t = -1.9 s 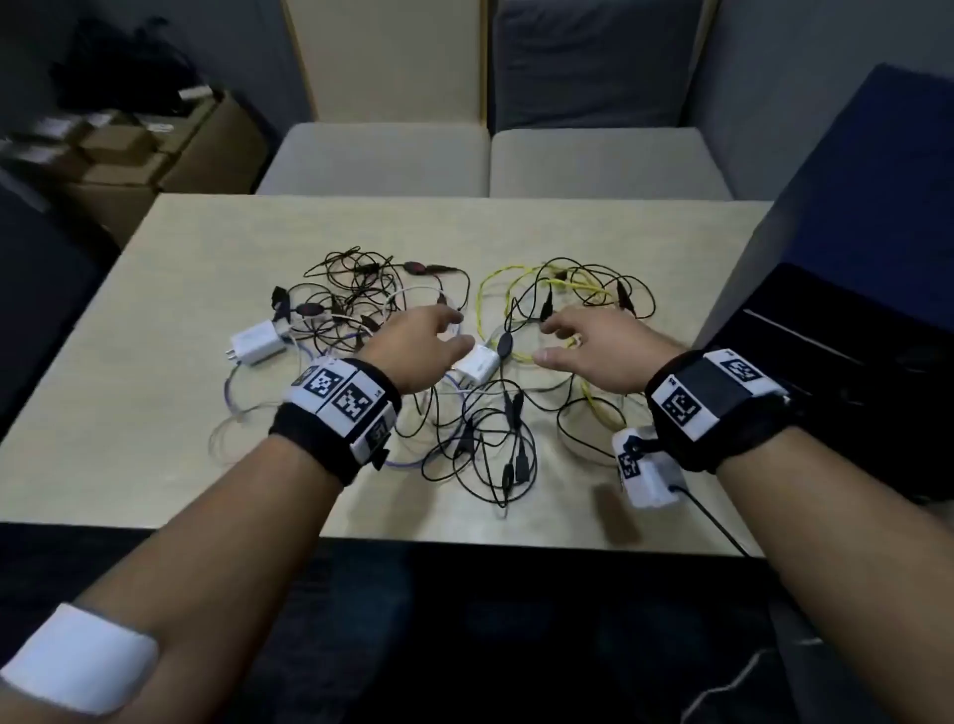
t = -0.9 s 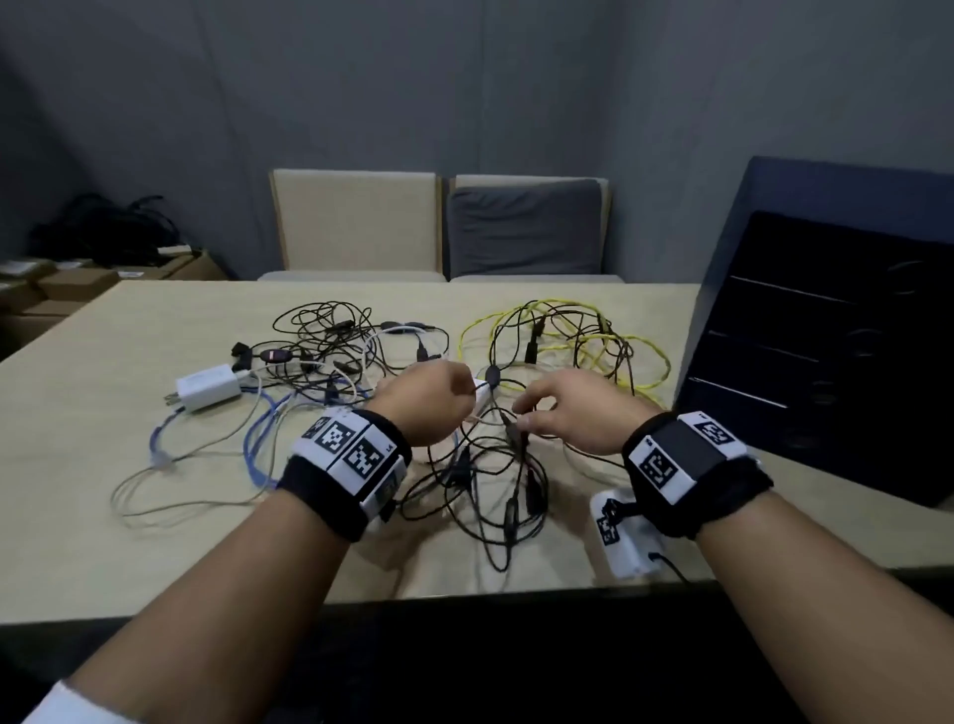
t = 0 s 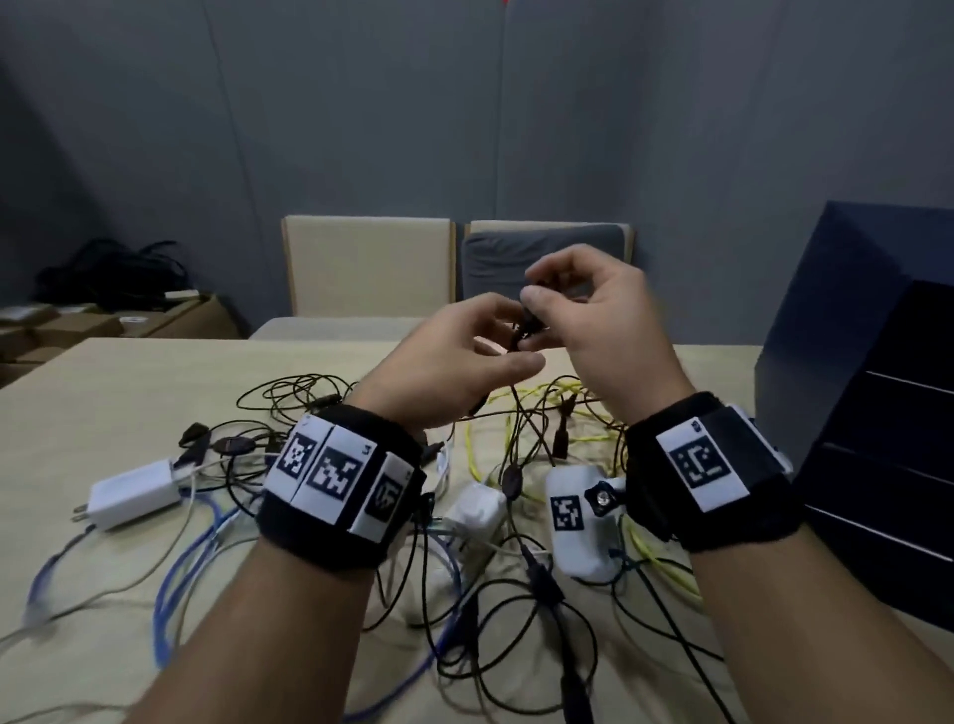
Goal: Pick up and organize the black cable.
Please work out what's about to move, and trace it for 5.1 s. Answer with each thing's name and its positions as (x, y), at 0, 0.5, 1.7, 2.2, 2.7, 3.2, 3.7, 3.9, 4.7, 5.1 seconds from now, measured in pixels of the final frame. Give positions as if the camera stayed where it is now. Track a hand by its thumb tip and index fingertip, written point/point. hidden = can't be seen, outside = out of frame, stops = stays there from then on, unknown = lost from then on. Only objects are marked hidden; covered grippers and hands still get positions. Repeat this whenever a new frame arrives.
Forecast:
black cable with inline controls: (514, 478) (494, 415) (492, 444) (486, 441) (507, 450) (534, 445) (489, 432) (483, 418) (547, 396) (555, 419)
left hand: (544, 353)/(541, 320) (478, 303)/(490, 294) (414, 304)/(425, 271) (395, 272)/(383, 261) (488, 303)/(463, 267) (509, 421)/(519, 420) (423, 298)/(436, 274) (454, 300)/(460, 260) (545, 415)/(552, 372) (524, 405)/(517, 430)
right hand: (525, 288)/(526, 281) (508, 294)/(501, 277) (603, 335)/(590, 335) (583, 357)/(564, 332) (477, 349)/(488, 354) (623, 224)/(606, 238) (482, 361)/(507, 371) (466, 378)/(468, 362) (625, 220)/(601, 228) (637, 236)/(630, 240)

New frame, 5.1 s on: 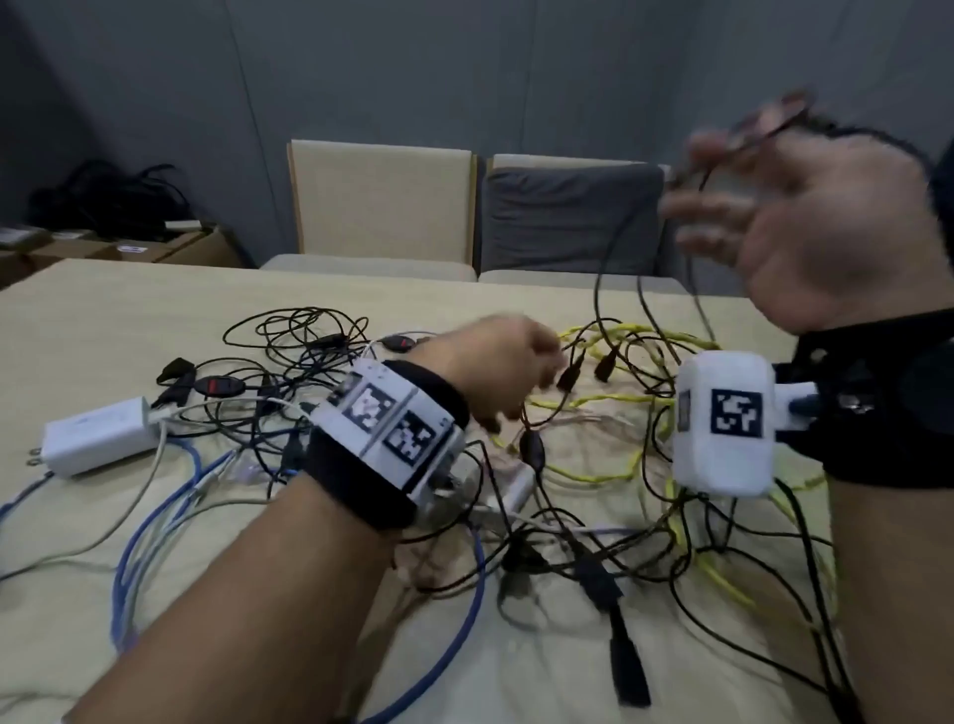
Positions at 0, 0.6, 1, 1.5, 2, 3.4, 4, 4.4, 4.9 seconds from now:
black cable with inline controls: (611, 373) (584, 275) (648, 255) (577, 213) (605, 110) (620, 296) (603, 273) (644, 326) (571, 280)
left hand: (571, 354)/(562, 385) (549, 175)/(576, 162) (507, 187)/(506, 219) (403, 113)/(433, 67) (402, 118)/(410, 40) (514, 167)/(540, 186) (574, 110)/(567, 76) (599, 234)/(609, 268) (479, 39)/(506, 39)
right hand: (760, 122)/(750, 126) (592, 204)/(561, 188) (784, 74)/(801, 68) (659, 238)/(659, 213) (681, 156)/(677, 178) (881, 20)/outside (653, 174)/(656, 166) (806, 58)/(798, 63) (620, 170)/(632, 191)

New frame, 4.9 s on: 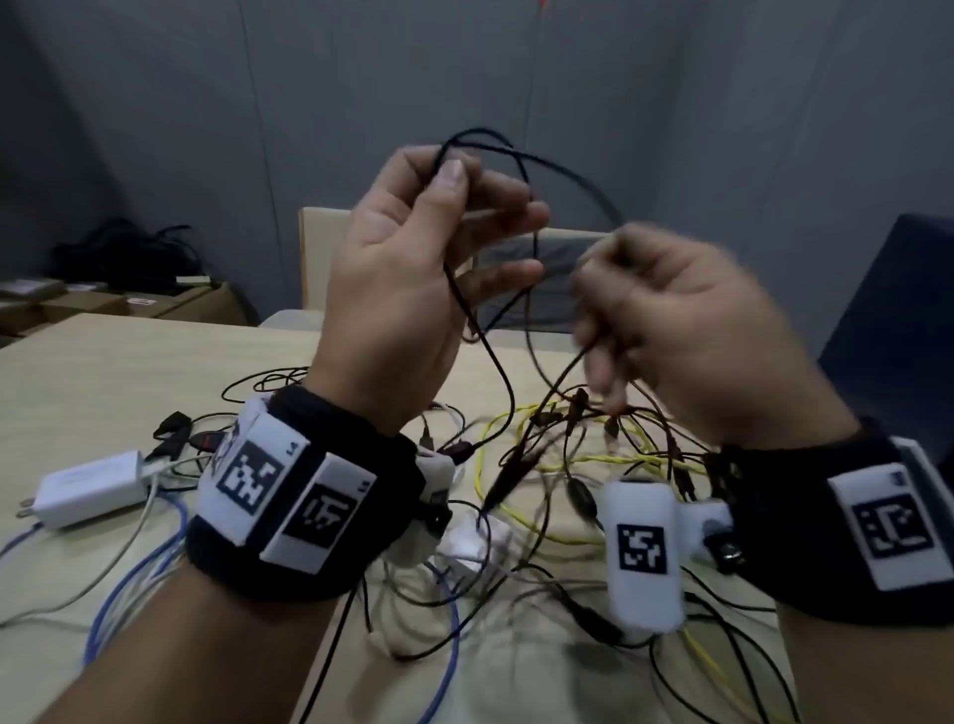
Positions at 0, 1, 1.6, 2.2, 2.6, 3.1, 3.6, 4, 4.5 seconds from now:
black cable with inline controls: (537, 358) (642, 255) (585, 503) (565, 504) (556, 631) (786, 209) (653, 481) (620, 310) (512, 250)
left hand: (459, 170)/(480, 174) (622, 333)/(613, 291) (587, 389)/(596, 396) (375, 304)/(399, 280) (526, 318)/(572, 262) (150, 293)/(171, 303) (413, 513)/(409, 417) (340, 453)/(347, 495) (504, 273)/(476, 318)
right hand: (578, 269)/(587, 287) (807, 19)/(796, 21) (693, 300)/(700, 248) (808, 408)/(808, 422) (611, 416)/(613, 396) outside (711, 192)/(705, 260) (823, 236)/(886, 225) (531, 284)/(529, 303)

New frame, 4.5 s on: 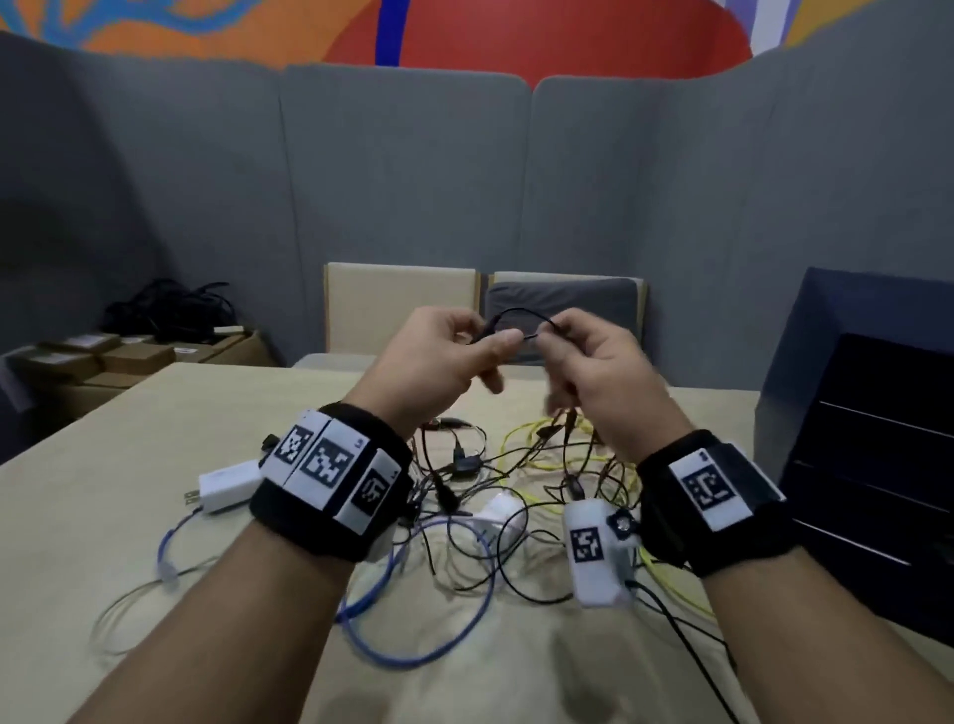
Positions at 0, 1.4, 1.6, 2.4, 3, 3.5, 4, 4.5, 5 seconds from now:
black cable with inline controls: (522, 321) (541, 372) (538, 370) (496, 297) (505, 335) (529, 371) (539, 327) (540, 338) (536, 341)
left hand: (519, 334)/(504, 357) (525, 328)/(539, 352) (528, 327)/(543, 349) (384, 257)/(402, 243) (466, 281)/(480, 267) (548, 362)/(546, 349) (523, 339)/(528, 348) (532, 339)/(544, 363) (527, 331)/(553, 353)
right hand: (533, 338)/(532, 349) (542, 320)/(536, 324) (550, 315)/(551, 324) (567, 356)/(580, 358) (612, 347)/(611, 333) (481, 385)/(493, 299) (548, 346)/(554, 349) (568, 325)/(557, 329) (550, 326)/(547, 322)

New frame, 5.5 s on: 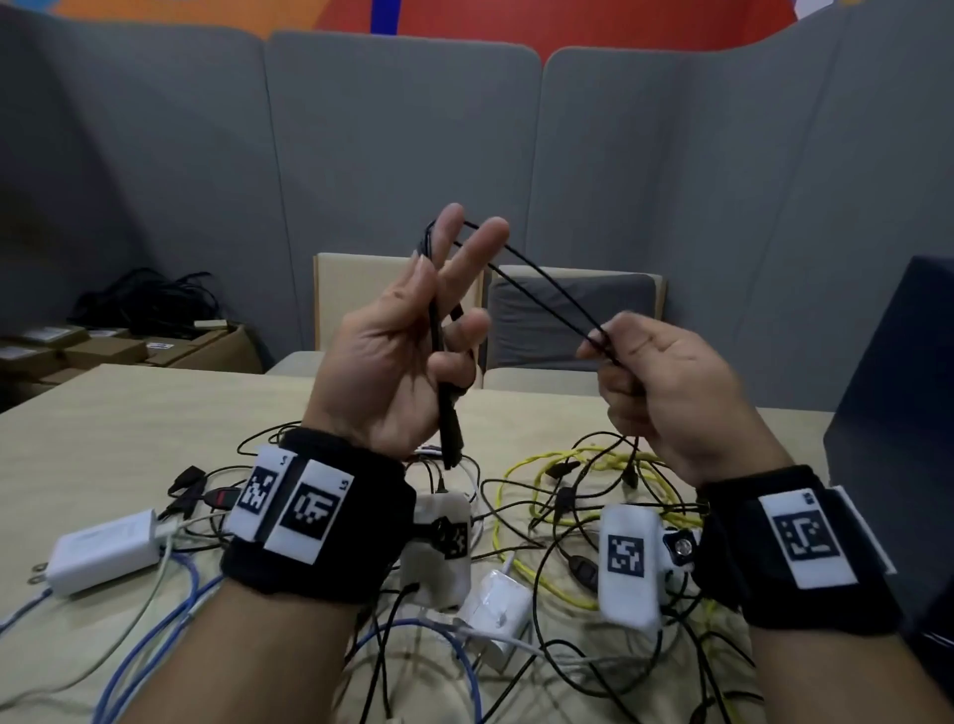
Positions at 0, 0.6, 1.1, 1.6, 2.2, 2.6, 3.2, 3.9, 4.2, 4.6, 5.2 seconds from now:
black cable with inline controls: (499, 291) (513, 381) (564, 363) (477, 339) (442, 294) (552, 350) (441, 285) (537, 326) (562, 349) (565, 358) (478, 339)
left hand: (449, 262)/(478, 219) (514, 329)/(520, 252) (544, 370)/(598, 386) (468, 259)/(497, 211) (439, 262)/(384, 182) (529, 340)/(553, 368) (375, 232)/(420, 204) (519, 297)/(569, 286) (545, 338)/(588, 342) (538, 333)/(557, 356) (440, 264)/(461, 226)
right hand: (609, 315)/(583, 359) (534, 385)/(540, 405) (656, 256)/(648, 295) (532, 353)/(535, 383) (528, 386)/(530, 398) (583, 328)/(581, 336) (600, 344)/(589, 361) (592, 299)/(596, 264) (695, 269)/(653, 246) (656, 278)/(616, 335) (492, 424)/(501, 448)

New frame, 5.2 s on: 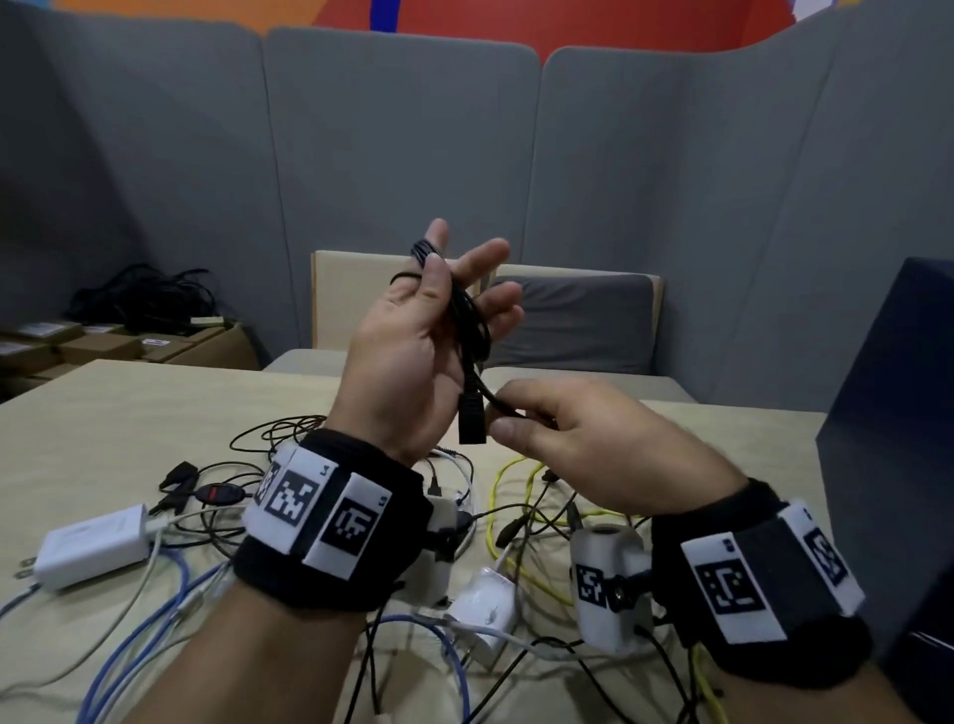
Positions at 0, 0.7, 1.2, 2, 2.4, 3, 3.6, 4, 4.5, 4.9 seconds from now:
black cable with inline controls: (470, 336) (564, 354) (468, 321) (543, 381) (565, 427) (536, 392) (523, 384) (538, 462) (537, 403) (509, 374)
left hand: (433, 260)/(454, 222) (539, 320)/(594, 362) (432, 235)/(482, 203) (529, 357)/(548, 397) (546, 342)/(563, 408) (529, 326)/(546, 336) (498, 336)/(534, 316) (555, 374)/(583, 345) (525, 326)/(549, 331) (484, 313)/(506, 312)
right hand: (483, 421)/(492, 444) (615, 270)/(609, 307) (521, 362)/(517, 388) (578, 320)/(577, 326) (588, 347)/(510, 325) (568, 329)/(558, 333) (649, 317)/(657, 343) (564, 437)/(516, 371) (553, 333)/(554, 361) (608, 389)/(599, 397)

